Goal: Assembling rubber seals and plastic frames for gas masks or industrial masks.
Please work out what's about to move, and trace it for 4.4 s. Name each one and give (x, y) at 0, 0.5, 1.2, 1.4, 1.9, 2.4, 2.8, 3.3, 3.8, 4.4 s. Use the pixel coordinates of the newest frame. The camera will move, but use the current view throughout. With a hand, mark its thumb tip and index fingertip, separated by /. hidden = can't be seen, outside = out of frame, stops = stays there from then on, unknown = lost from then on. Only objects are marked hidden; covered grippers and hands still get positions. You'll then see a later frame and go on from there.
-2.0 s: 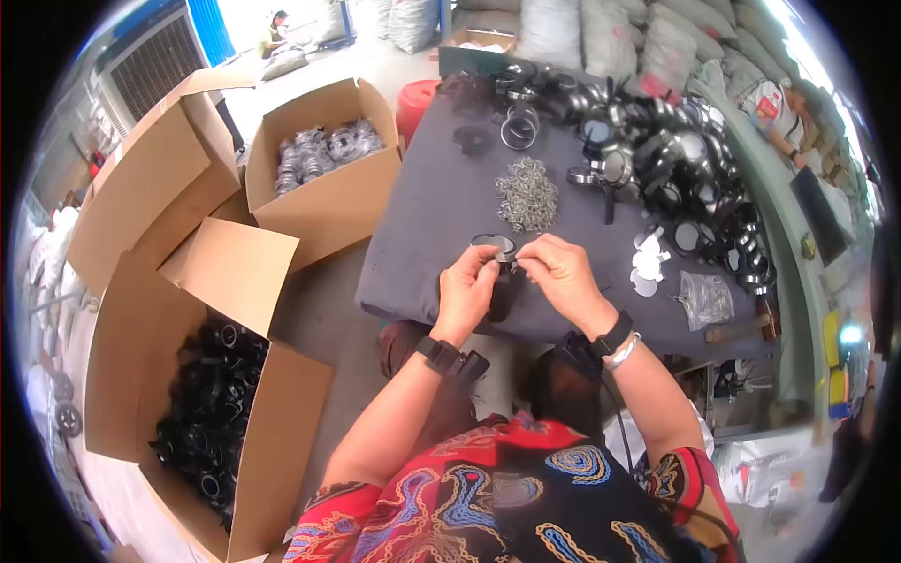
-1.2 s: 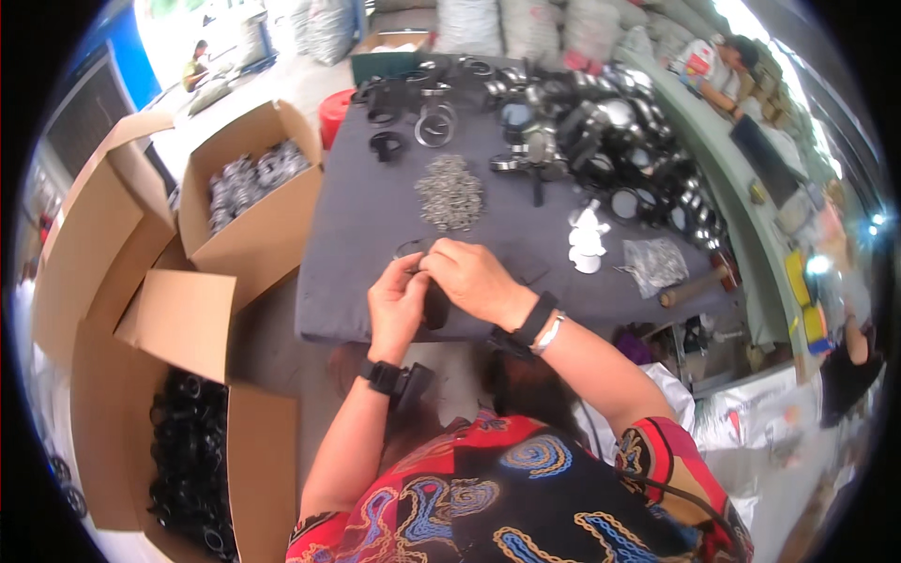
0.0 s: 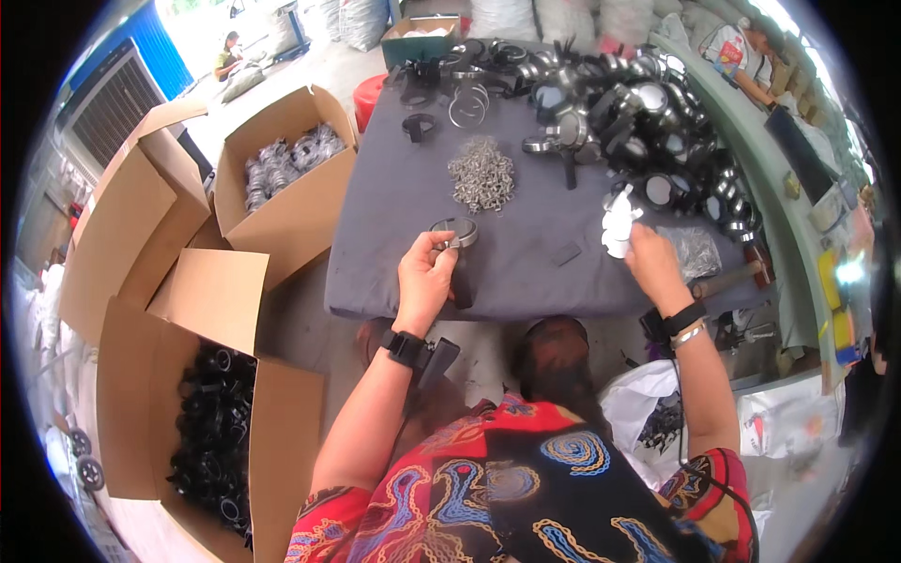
black handled ring frame with metal lid: (455, 235) (451, 236) (450, 235) (449, 234) (454, 241) (456, 238) (460, 243) (450, 245) (439, 252) (540, 125)
small flat black tool: (566, 253) (566, 253) (566, 253) (566, 253) (566, 253) (557, 256) (524, 246) (453, 245) (442, 232) (570, 256)
left hand: (450, 250)/(452, 238) (447, 251)/(450, 240) (446, 250)/(448, 241) (446, 248)/(449, 240) (445, 248)/(450, 238) (446, 246)/(436, 240) (446, 247)/(442, 249) (445, 250)/(443, 254) (444, 262)/(433, 257) (533, 126)/(530, 136)
right hand: (633, 246)/(634, 243) (468, 252)/(466, 249) (464, 243)/(464, 238) (463, 242)/(464, 235) (453, 256)/(457, 236) (565, 258)/(564, 248) (521, 260)/(517, 246) (460, 255)/(457, 241) (443, 253)/(443, 239) (560, 263)/(569, 259)

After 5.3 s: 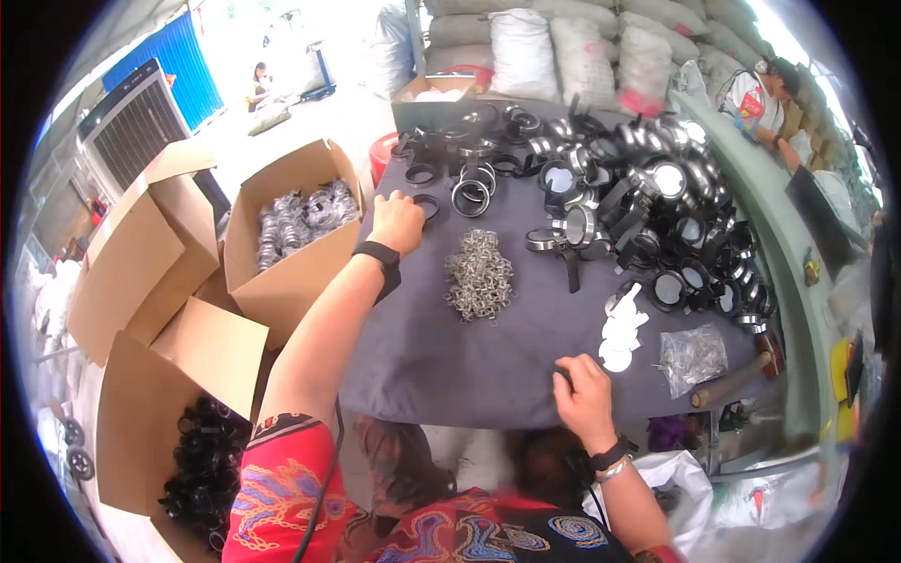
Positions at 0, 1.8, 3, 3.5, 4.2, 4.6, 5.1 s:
black ring frame with handle: (422, 208) (439, 333) stops
round metal lid disc: hidden (466, 340) (430, 330) (438, 329) stops
left hand: (418, 225)/(416, 220) (445, 365)/(417, 315) (451, 365)/(442, 331) (431, 347)/(432, 333) stops
right hand: (561, 378)/(564, 364) (492, 346)/(494, 342) (449, 348)/(444, 343) (459, 336)/(456, 328) (501, 316)/(502, 302) (521, 315)/(516, 298) (487, 289)/(483, 282)

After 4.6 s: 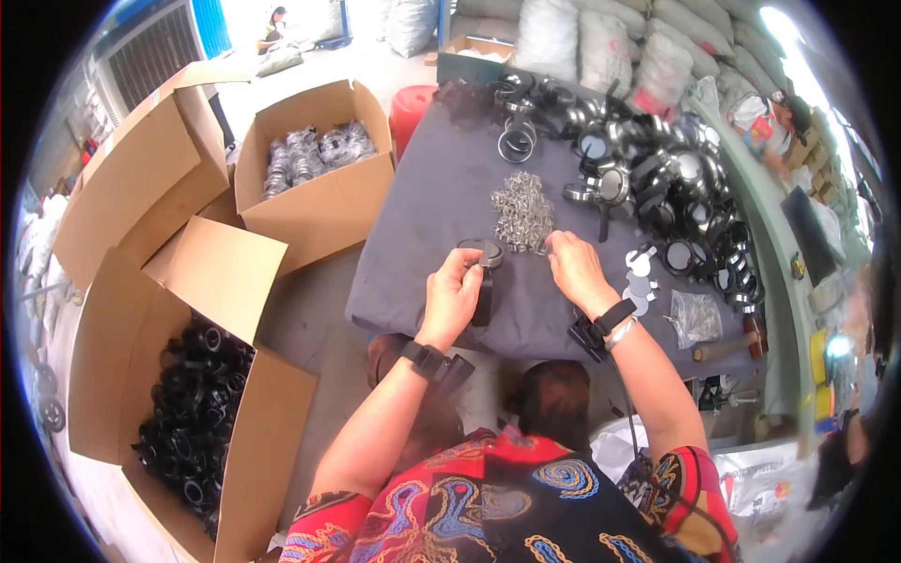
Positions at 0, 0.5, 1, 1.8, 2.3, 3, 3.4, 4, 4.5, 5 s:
right hand: (555, 254)/(552, 238) (534, 222)/(531, 215) (495, 270)/(495, 266) (565, 274)/(566, 277) (660, 317)/(661, 314) (508, 273)/(506, 271) (494, 273)/(489, 269) (495, 265)/(493, 264) (494, 260)/(491, 261) (489, 260)/(487, 266)

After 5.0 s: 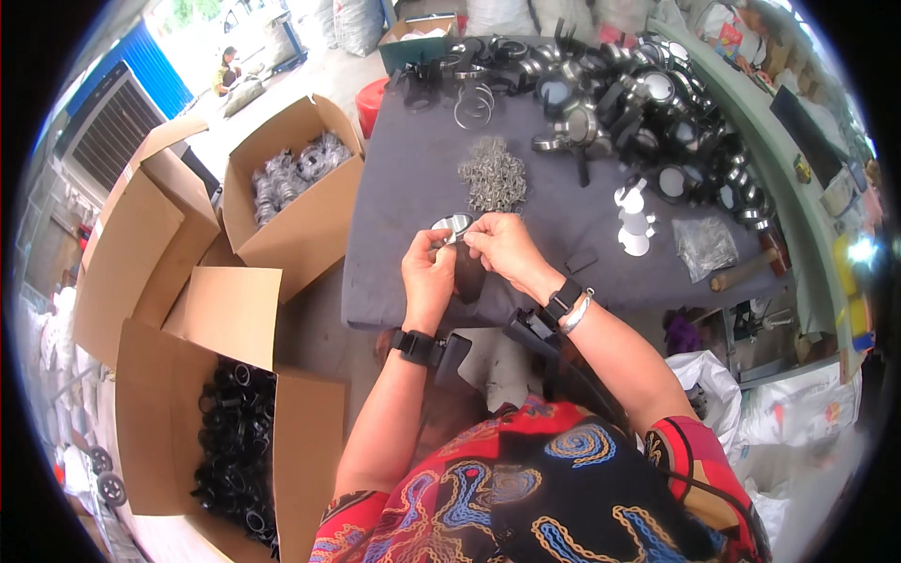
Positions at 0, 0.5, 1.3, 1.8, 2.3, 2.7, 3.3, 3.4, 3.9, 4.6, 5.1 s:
black ring frame with handle: (453, 229) (457, 237) (467, 250) (481, 251) (470, 258) (462, 261) (469, 249) (513, 204) hidden hidden hidden
black handled frame with metal band: (473, 111) (473, 111) (473, 111) (473, 111) (473, 111) (473, 111) (473, 111) (473, 111) (471, 115) (468, 121) (465, 162)
small flat black tool: (581, 260) (581, 260) (579, 262) (578, 263) (472, 265) (461, 254) (571, 247) (590, 251) (588, 264) (588, 254) (585, 252)
round metal lid disc: (453, 225) (455, 228) (469, 240) (483, 244) (472, 249) (472, 247) (474, 243) (518, 199) hidden hidden hidden
left hand: (448, 246)/(451, 236) (447, 247)/(451, 234) (463, 257)/(468, 246) (461, 255)/(457, 257) (465, 258)/(462, 261) (469, 273)/(455, 263) (454, 248)/(453, 250) (484, 204)/(485, 209) (595, 1)/outside (457, 141)/(460, 136) (422, 137)/(431, 173)
right hand: (467, 235)/(466, 241) (464, 239)/(467, 246) (483, 253)/(488, 240) (579, 269)/(576, 254) (484, 263)/(481, 251) (473, 262)/(472, 250) (573, 251)/(580, 244) (589, 257)/(595, 252) (588, 269)/(595, 263) (592, 262)/(595, 253) (588, 258)/(590, 236)

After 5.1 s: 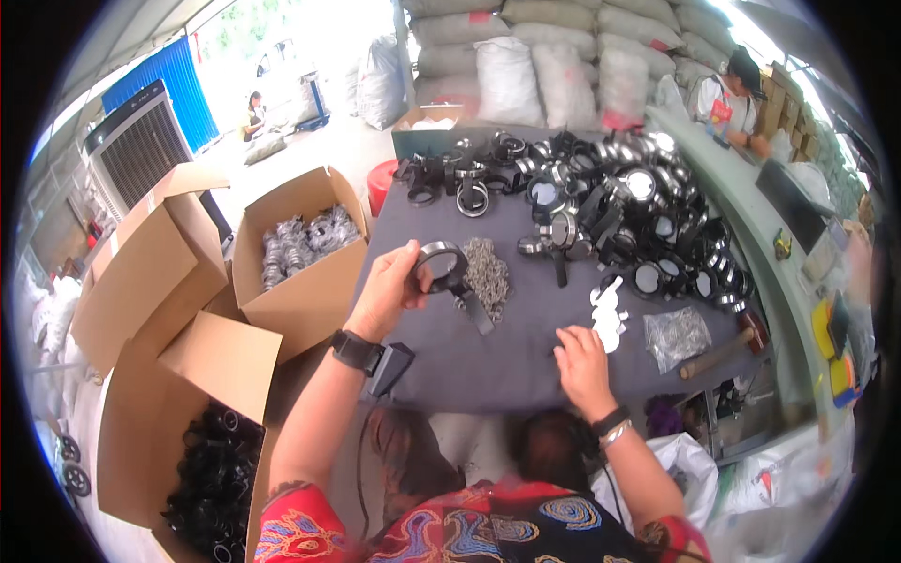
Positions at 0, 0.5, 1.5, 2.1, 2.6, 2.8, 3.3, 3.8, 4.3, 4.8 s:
black handled frame with metal band: (443, 272) (450, 335) (445, 337) (444, 338) (445, 335) (443, 345) (437, 337) (446, 335) stops
round metal lid disc: hidden hidden (609, 279) (595, 286) (452, 327) (448, 333) (443, 324) (457, 326) stops
left hand: (412, 242)/(417, 275) (407, 322)/(418, 319) (461, 356)/(452, 329) (457, 357)/(445, 327) (459, 358)/(427, 312) (461, 360)/(435, 313) (464, 356)/(455, 326) (451, 346)/(453, 334) stops
right hand: (558, 353)/(562, 333) (482, 360)/(478, 354) (620, 291)/(614, 282) (617, 295)/(619, 292) (471, 326)/(473, 323) (467, 336)/(467, 332) (468, 343)/(463, 338) (495, 305)/(496, 303) (504, 304)/(509, 300) (514, 301)/(517, 300)

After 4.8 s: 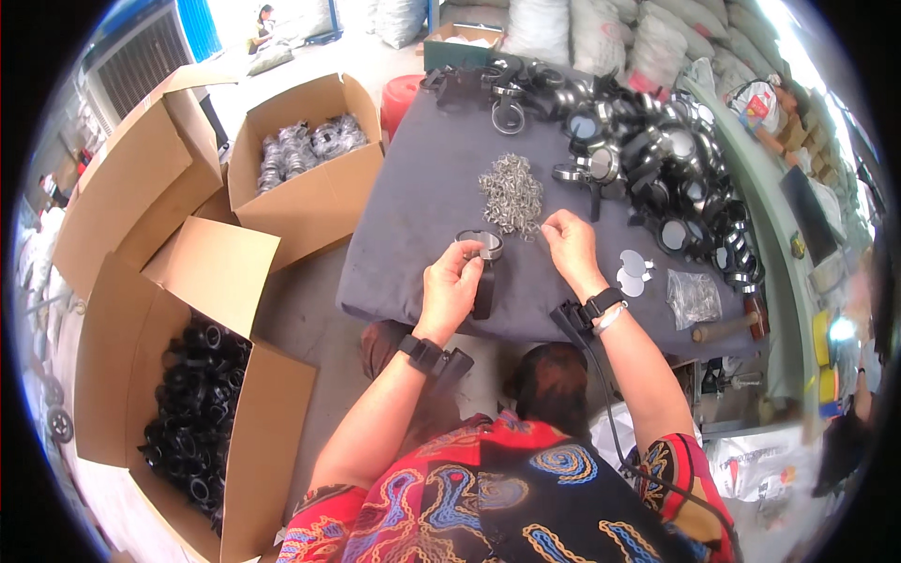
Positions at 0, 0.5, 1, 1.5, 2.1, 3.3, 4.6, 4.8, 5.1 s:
right hand: (546, 227)/(549, 227) (537, 239)/(541, 237) (534, 228)/(534, 230) (502, 261)/(507, 260) (507, 267)/(517, 261) (656, 293)/(666, 289) (495, 253)/(493, 243) stops

